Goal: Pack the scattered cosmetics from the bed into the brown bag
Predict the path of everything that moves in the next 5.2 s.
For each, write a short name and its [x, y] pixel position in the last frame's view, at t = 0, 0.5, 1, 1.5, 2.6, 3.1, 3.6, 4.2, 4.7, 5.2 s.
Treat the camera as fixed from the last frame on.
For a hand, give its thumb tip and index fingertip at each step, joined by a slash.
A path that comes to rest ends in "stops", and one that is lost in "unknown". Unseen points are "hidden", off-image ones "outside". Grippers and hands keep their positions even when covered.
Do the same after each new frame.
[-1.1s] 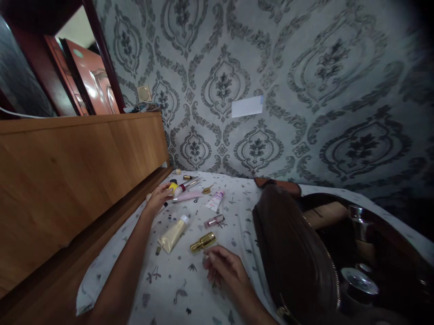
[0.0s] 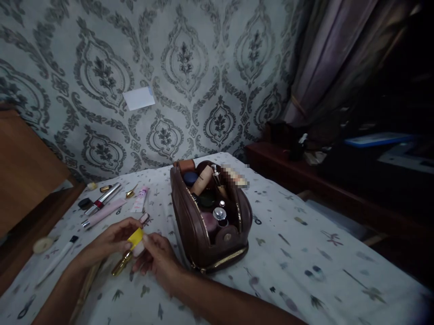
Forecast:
small jar with yellow lid: [137, 241] [137, 241] [139, 240] [140, 239] [175, 193] [212, 187] [215, 200] [215, 208] [213, 208] [211, 210]
left hand: [131, 243]/[142, 230] [131, 242]/[141, 228] [131, 240]/[141, 227] [132, 239]/[141, 226] [169, 193]/[171, 179] [211, 192]/[217, 178] [214, 205]/[216, 195] [213, 215]/[213, 206] [210, 213]/[213, 208] [206, 209]/[216, 207]
right hand: [146, 234]/[141, 240] [147, 234]/[140, 241] [145, 239]/[146, 237] [149, 230]/[138, 242] [152, 221]/[135, 246] [153, 220]/[135, 246] [151, 221]/[134, 247] [152, 220]/[134, 248] [150, 222]/[134, 249] [149, 222]/[135, 249]

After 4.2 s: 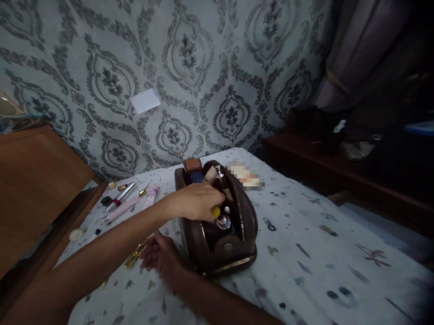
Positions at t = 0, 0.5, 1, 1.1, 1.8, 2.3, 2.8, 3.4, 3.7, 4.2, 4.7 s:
left hand: [214, 220]/[214, 210] [211, 218]/[215, 212] [206, 214]/[218, 212] [205, 214]/[216, 212] [207, 221]/[212, 212] [205, 220]/[213, 215] [208, 227]/[216, 212] [175, 194]/[179, 190] [135, 215]/[138, 212] [116, 255]/[110, 243] [110, 243]/[110, 236]
right hand: [157, 220]/[141, 246] [155, 222]/[142, 247] [154, 222]/[142, 247] [154, 222]/[142, 247] [152, 224]/[141, 247] [152, 224]/[141, 248] [152, 225]/[141, 247] [145, 243]/[141, 246] [144, 243]/[141, 245] [142, 241]/[140, 244] [140, 241]/[139, 244]

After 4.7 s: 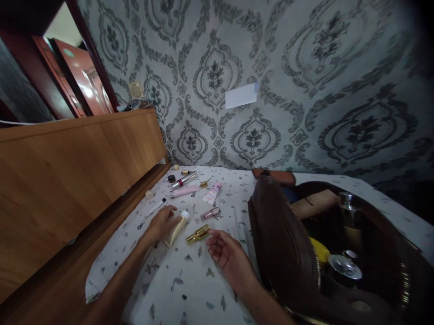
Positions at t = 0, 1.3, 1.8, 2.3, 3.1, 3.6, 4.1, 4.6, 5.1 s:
small round cream-colored jar: [176, 167] [176, 167] [179, 168] [184, 169] [196, 202] stops
gold bottle with black collar: [186, 172] [186, 172] [186, 172] hidden hidden [187, 174] [197, 183] [228, 232] [219, 243]
left hand: [177, 215]/[176, 209] [175, 164]/[172, 164] [180, 169]/[178, 166] [188, 168]/[187, 170] [191, 174]/[192, 175] [187, 174]/[186, 172] [198, 189]/[199, 193] [226, 247]/[229, 245] [208, 233]/[214, 230]

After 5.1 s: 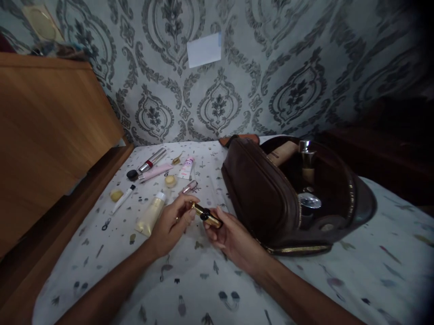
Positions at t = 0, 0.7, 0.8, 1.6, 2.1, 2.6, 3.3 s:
gold bottle with black collar: [206, 216] [204, 225] stops
left hand: [194, 209]/[198, 204] [191, 209]/[183, 226] [189, 208]/[191, 219] [196, 212]/[190, 223] [198, 213]/[193, 221] [202, 223]/[200, 207] [199, 215]/[196, 221]
right hand: [215, 206]/[205, 214] [211, 212]/[211, 234] [213, 210]/[210, 232] [213, 210]/[211, 230] [214, 209]/[209, 227] stops

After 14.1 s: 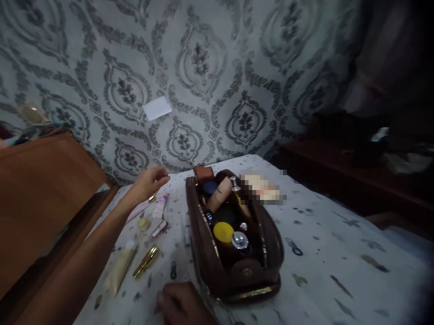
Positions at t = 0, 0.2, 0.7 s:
left hand: [168, 178]/[166, 179] [133, 196]/[134, 199] [124, 221]/[126, 214]

